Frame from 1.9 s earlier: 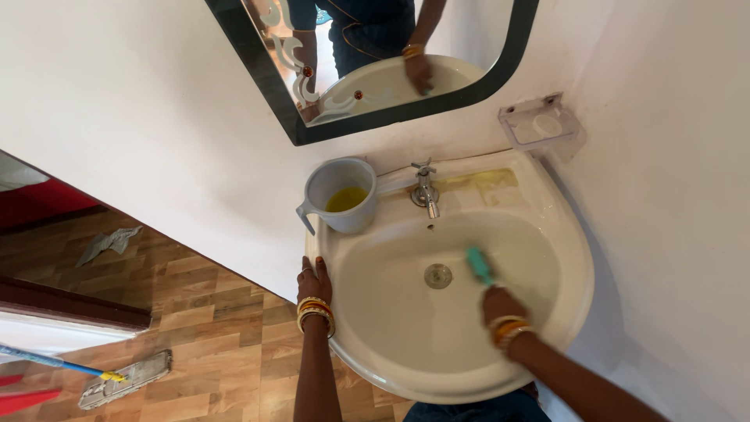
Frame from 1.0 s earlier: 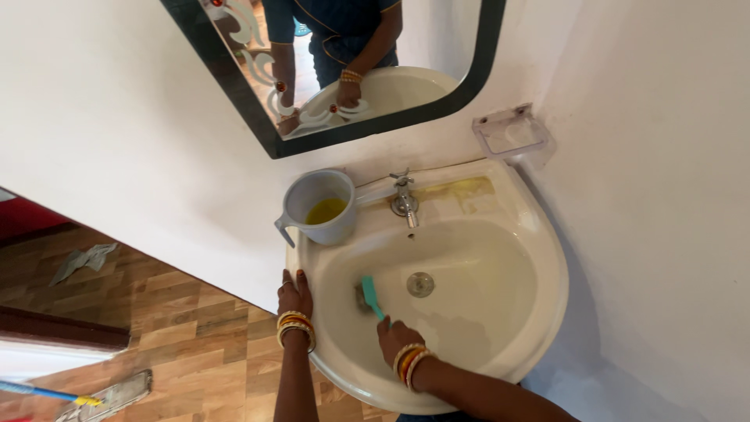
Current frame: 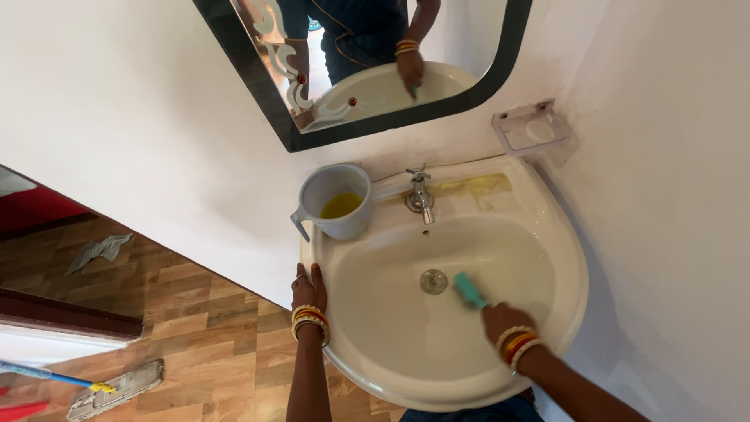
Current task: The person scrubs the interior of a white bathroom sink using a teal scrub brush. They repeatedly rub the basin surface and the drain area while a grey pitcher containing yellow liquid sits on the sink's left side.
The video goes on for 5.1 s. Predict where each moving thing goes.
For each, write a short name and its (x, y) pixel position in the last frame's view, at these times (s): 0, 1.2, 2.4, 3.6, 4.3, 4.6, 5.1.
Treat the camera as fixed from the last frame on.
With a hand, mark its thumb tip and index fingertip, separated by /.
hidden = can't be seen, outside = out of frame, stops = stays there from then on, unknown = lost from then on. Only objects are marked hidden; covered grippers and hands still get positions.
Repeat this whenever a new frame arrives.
teal scrub brush: (475, 298) (499, 275) (468, 337) (427, 296) (457, 278) (452, 279) (441, 293)
right hand: (492, 320)/(494, 317) (520, 300)/(519, 292) (501, 353)/(486, 340) (444, 300)/(443, 297) (470, 279)/(471, 276) (458, 280)/(460, 280) (438, 308)/(446, 299)

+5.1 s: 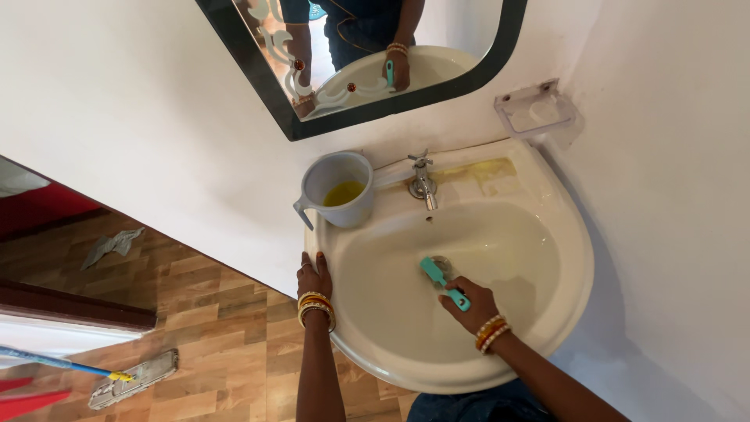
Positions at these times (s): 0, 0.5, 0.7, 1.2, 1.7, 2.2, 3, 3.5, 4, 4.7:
teal scrub brush: (444, 282) (451, 287) (443, 279) (442, 283) (450, 287) (454, 277) (465, 267) (468, 271) (465, 287) (463, 284)
right hand: (441, 298)/(449, 288) (454, 313)/(457, 296) (444, 302)/(447, 291) (443, 303)/(443, 293) (455, 309)/(454, 295) (457, 300)/(456, 286) (460, 295)/(463, 283) (468, 295)/(470, 285) (463, 313)/(464, 300) (465, 309)/(465, 297)

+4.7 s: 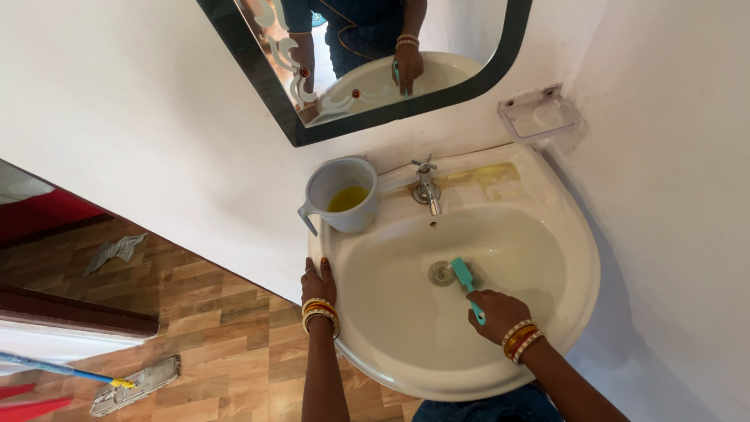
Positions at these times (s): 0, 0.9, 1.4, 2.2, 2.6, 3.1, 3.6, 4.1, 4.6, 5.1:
teal scrub brush: (469, 287) (459, 285) (461, 281) (444, 310) (423, 305) (502, 263) (390, 319) (412, 345) (519, 298) (439, 274)
right hand: (471, 312)/(471, 300) (464, 307)/(462, 294) (469, 300)/(466, 289) (455, 325)/(452, 316) (425, 328)/(425, 314) (507, 286)/(504, 270) (399, 333)/(395, 325) (424, 363)/(423, 353) (506, 324)/(509, 306) (453, 291)/(447, 277)

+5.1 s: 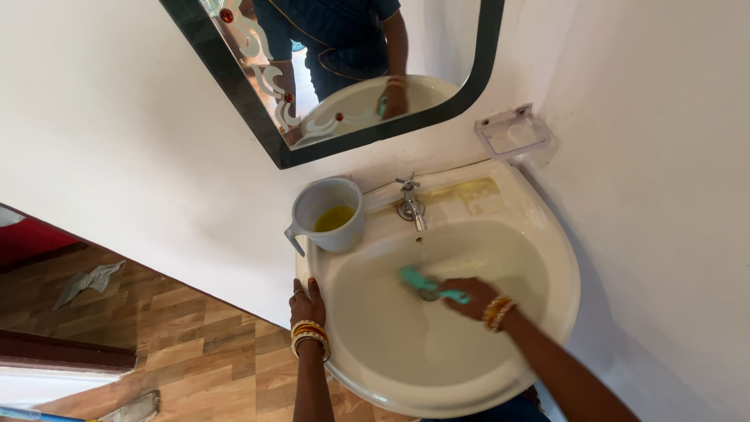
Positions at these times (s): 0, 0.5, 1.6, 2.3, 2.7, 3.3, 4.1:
teal scrub brush: (430, 286) (385, 309) (488, 256) (492, 260) (403, 296) (384, 301) (419, 357)
right hand: (444, 302)/(438, 289) (397, 328)/(394, 318) (509, 265)/(495, 255) (507, 274)/(497, 262) (401, 317)/(400, 304) (387, 304)/(384, 299) (437, 363)/(429, 357)

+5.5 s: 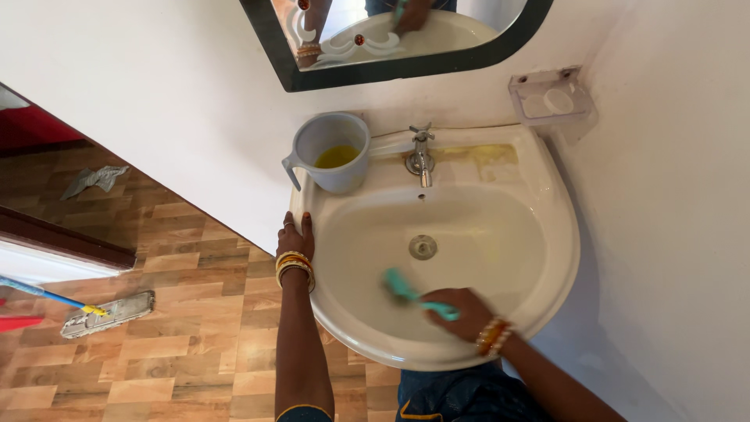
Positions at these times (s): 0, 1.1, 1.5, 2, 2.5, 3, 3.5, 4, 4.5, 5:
teal scrub brush: (417, 299) (442, 309) (383, 299) (421, 318) (418, 229) (430, 219) (495, 221) (500, 222) (444, 216) (375, 218)
right hand: (427, 313)/(422, 296) (441, 325)/(442, 318) (398, 307)/(389, 299) (427, 342)/(417, 327) (437, 218)/(433, 219) (455, 211)/(449, 215) (530, 218)/(518, 223) (539, 222)/(526, 225) (478, 209)/(468, 215) (389, 203)/(383, 211)

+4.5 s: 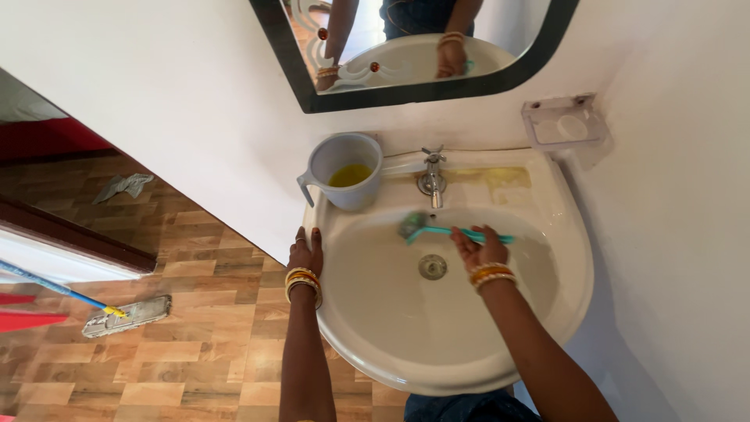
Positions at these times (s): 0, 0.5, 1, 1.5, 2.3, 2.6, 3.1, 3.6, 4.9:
teal scrub brush: (452, 232) (384, 232) (441, 328) (393, 321) (398, 283) (491, 279) (509, 291) (516, 253) (411, 335)
right hand: (487, 227)/(477, 232) (398, 217)/(392, 225) (437, 343)/(444, 340) (411, 337)/(402, 322) (407, 308)/(400, 294) (489, 311)/(485, 295) (512, 326)/(502, 308) (530, 279)/(520, 270) (427, 357)/(424, 343)

